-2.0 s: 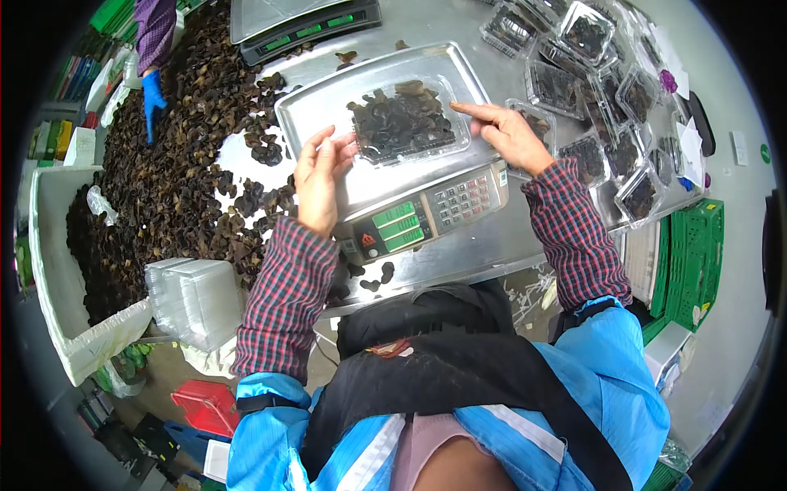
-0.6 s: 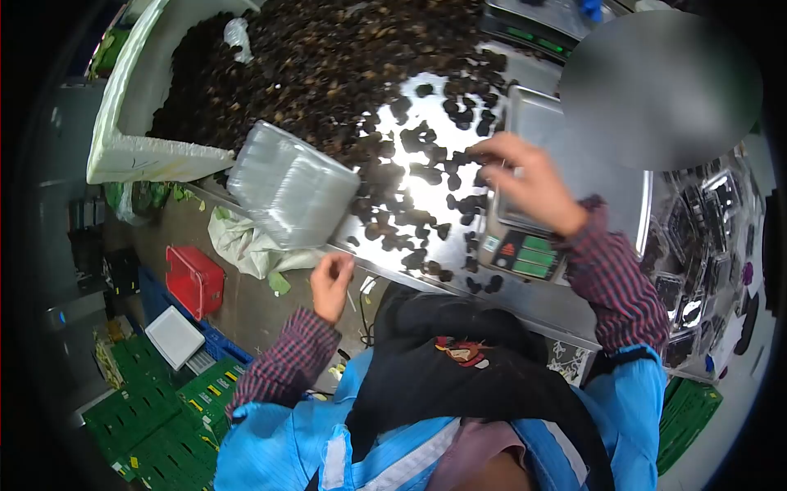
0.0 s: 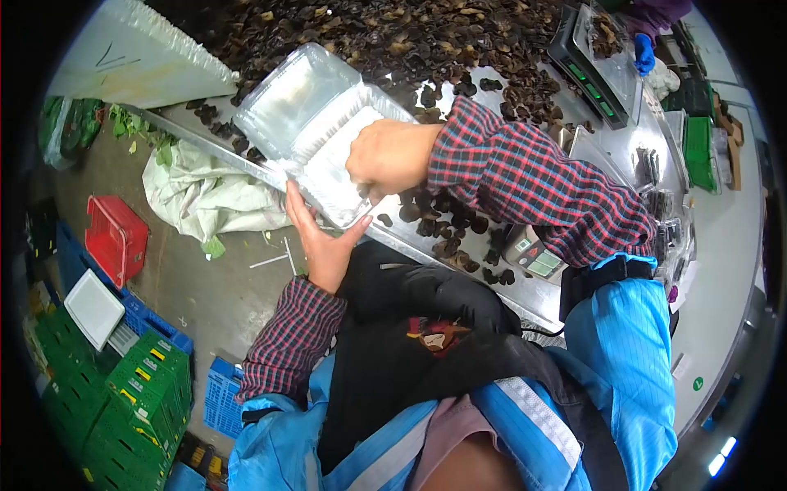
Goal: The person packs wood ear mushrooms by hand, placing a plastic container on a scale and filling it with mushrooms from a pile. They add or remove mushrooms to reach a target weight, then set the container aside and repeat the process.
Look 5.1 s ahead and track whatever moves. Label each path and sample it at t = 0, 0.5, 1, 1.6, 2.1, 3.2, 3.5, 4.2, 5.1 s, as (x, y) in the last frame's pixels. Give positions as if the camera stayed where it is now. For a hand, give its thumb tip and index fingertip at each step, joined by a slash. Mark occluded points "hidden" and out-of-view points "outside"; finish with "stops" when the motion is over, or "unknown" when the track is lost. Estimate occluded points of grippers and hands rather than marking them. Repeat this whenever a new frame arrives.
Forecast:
clear plastic clamshell container: (325, 135) (458, 57) (598, 204) stops
handful of wood ear mushrooms: hidden hidden hidden (418, 87) (458, 79) (605, 222) stops
left hand: (367, 219)/(288, 182) (356, 224)/(280, 189) (392, 84)/(402, 52) (389, 103)/(435, 51) (456, 84)/(491, 60) (601, 236)/(635, 218) (595, 222)/(590, 226) (475, 169)/(470, 163) (562, 223)/(569, 210)
right hand: (377, 199)/(370, 188) (583, 125)/(587, 113) (581, 248)/(591, 238) (427, 103)/(458, 65) (462, 86)/(487, 68) (615, 252)/(627, 238) (584, 263)/(608, 239) (550, 298)/(556, 286) (619, 190)/(616, 185)

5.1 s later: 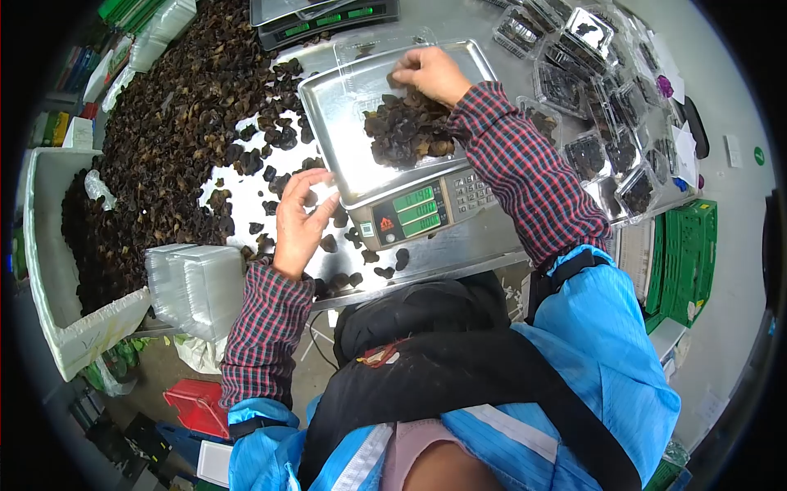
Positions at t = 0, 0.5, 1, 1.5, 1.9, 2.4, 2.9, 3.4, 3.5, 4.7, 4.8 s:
clear plastic clamshell container: (403, 110) (403, 110) (408, 115) (401, 133) (449, 119) hidden hidden hidden hidden hidden hidden
clear plastic clamshell container: hidden hidden hidden hidden hidden hidden hidden (182, 295) (167, 301) (393, 109) (393, 109)
handful of wood ear mushrooms: (408, 128) (408, 128) (408, 128) (413, 124) (476, 108) hidden hidden hidden hidden hidden hidden
left hand: (334, 199)/(331, 179) (228, 219)/(220, 204) (335, 193)/(337, 178) (360, 170)/(354, 164) (444, 146)/(426, 126) (371, 173)/(366, 164) (271, 340)/(256, 331) (229, 338)/(188, 337) (225, 338)/(185, 338) (195, 174)/(178, 129) (201, 176)/(186, 129)
right hand: (392, 77)/(395, 73) (500, 76)/(493, 56) (472, 77)/(471, 67) (477, 144)/(459, 108) (528, 133)/(512, 117) (639, 101)/(633, 94) (209, 302)/(198, 300) (193, 318)/(191, 318) (148, 303)/(141, 302) (226, 154)/(222, 108) (222, 152)/(217, 101)

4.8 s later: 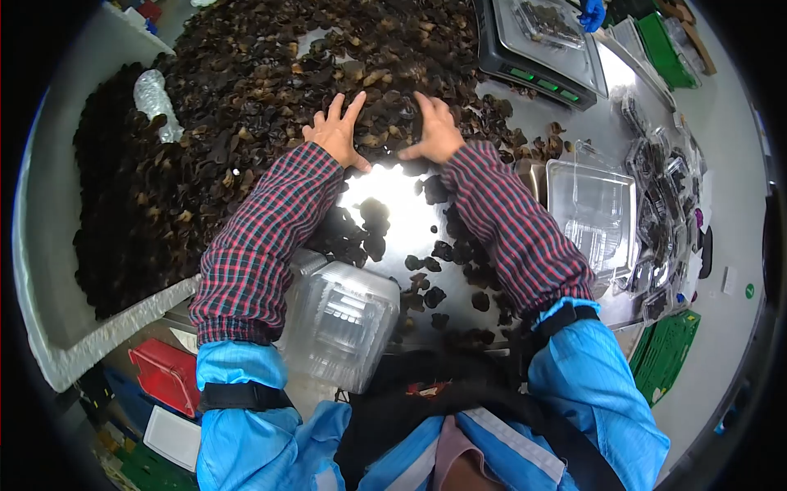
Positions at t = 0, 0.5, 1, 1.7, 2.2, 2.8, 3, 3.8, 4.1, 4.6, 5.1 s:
clear plastic clamshell container: (596, 215) (596, 215) (596, 215) (596, 215) (596, 215) (596, 215) (596, 215) (596, 215) (596, 215) (584, 229) (581, 251)
handful of wood ear mushrooms: (387, 123) (412, 155) (621, 257) (610, 269) stops
left hand: (361, 171)/(362, 97) (404, 177)/(404, 137) (600, 271)/(626, 240) (573, 282)/(594, 241) (487, 296)/(485, 273) (509, 308)/(509, 287) (507, 311)/(507, 290) (589, 322)/(588, 300) (471, 295)/(473, 276) (550, 300)/(545, 282) (560, 282)/(556, 273)
right hand: (405, 157)/(422, 93) (403, 177)/(416, 140) (605, 275)/(627, 243) (634, 281)/(651, 250) (569, 330)/(579, 317) (584, 324)/(589, 314) (620, 280)/(625, 272) (604, 328)/(606, 312) (652, 263)/(650, 250) (625, 221)/(626, 201) (612, 284)/(619, 248)

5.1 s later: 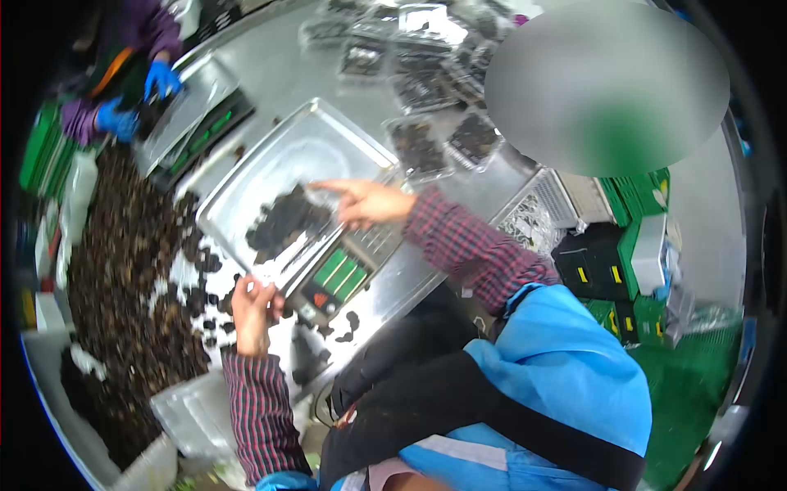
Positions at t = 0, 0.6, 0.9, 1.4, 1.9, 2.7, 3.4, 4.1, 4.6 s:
clear plastic clamshell container: hidden hidden hidden (202, 412) (154, 385) (288, 180) stops
handful of wood ear mushrooms: hidden hidden hidden hidden hidden hidden (150, 265) (291, 195) (292, 198)
left hand: (272, 286)/(263, 282) (281, 269)/(279, 259) (220, 413)/(204, 413) (248, 442)/(214, 459) (241, 458)/(207, 468) (136, 329)/(112, 310) (150, 285)/(135, 264) (288, 230)/(269, 180) (303, 233)/(267, 178)
right hand: (342, 219)/(315, 184) (512, 80)/(504, 75) (295, 109)/(288, 99) (235, 431)/(226, 429) (152, 412)/(144, 415) (166, 269)/(146, 244) (154, 284)/(142, 260) (299, 218)/(283, 179) (314, 198)/(303, 187)

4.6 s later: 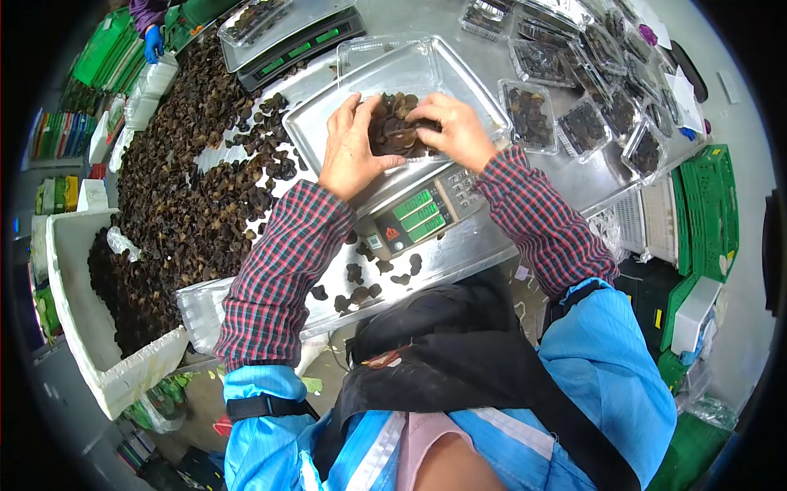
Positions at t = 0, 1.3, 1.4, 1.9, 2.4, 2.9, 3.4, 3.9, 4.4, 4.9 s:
left hand: (399, 163)/(376, 97) (297, 279)/(280, 253) (309, 280)/(295, 253) (328, 278)/(321, 257) (295, 258)/(332, 248) (304, 279)/(291, 257) (346, 178)/(342, 162) (358, 172)/(358, 159) (368, 164)/(369, 148) (329, 186)/(334, 176)
right hand: (420, 131)/(412, 116) (411, 192)/(427, 180) (408, 180)/(428, 170) (397, 135)/(397, 125) (340, 251)/(334, 244) (386, 268)/(379, 252) (429, 137)/(433, 120) (436, 129)/(436, 120) (412, 134)/(415, 131) (437, 111)/(437, 99)

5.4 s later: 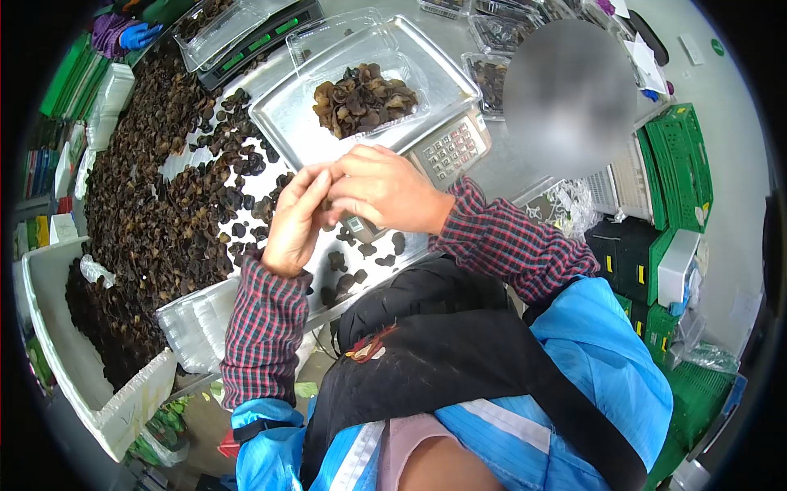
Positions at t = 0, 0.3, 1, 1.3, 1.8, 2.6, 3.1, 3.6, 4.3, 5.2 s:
clear plastic clamshell container: (360, 83) (360, 83) (358, 80) (369, 90) (384, 95) hidden hidden hidden hidden hidden
clear plastic clamshell container: hidden hidden hidden hidden hidden hidden (201, 340) (153, 191) (336, 107) (336, 107)
handful of wood ear mushrooms: (364, 101) (364, 101) (368, 98) (367, 90) (379, 93) hidden hidden hidden hidden hidden
handful of wood ear mushrooms: hidden hidden hidden hidden hidden hidden hidden hidden (206, 181) (231, 167)
left hand: (319, 172)/(336, 166) (274, 260)/(257, 237) (358, 129)/(332, 100) (282, 108)/(302, 99) (345, 135)/(331, 113) (248, 316)/(239, 309) (218, 379)/(211, 377) (155, 362)/(144, 356) (193, 217)/(178, 165) (215, 194)/(200, 150)
right hand: (343, 210)/(337, 194) (451, 161)/(448, 149) (394, 34)/(399, 28) (444, 73)/(405, 47) (442, 105)/(432, 80) (317, 112)/(296, 107) (227, 339)/(224, 335) (156, 224)/(141, 231) (239, 219)/(221, 180) (222, 204)/(218, 154)

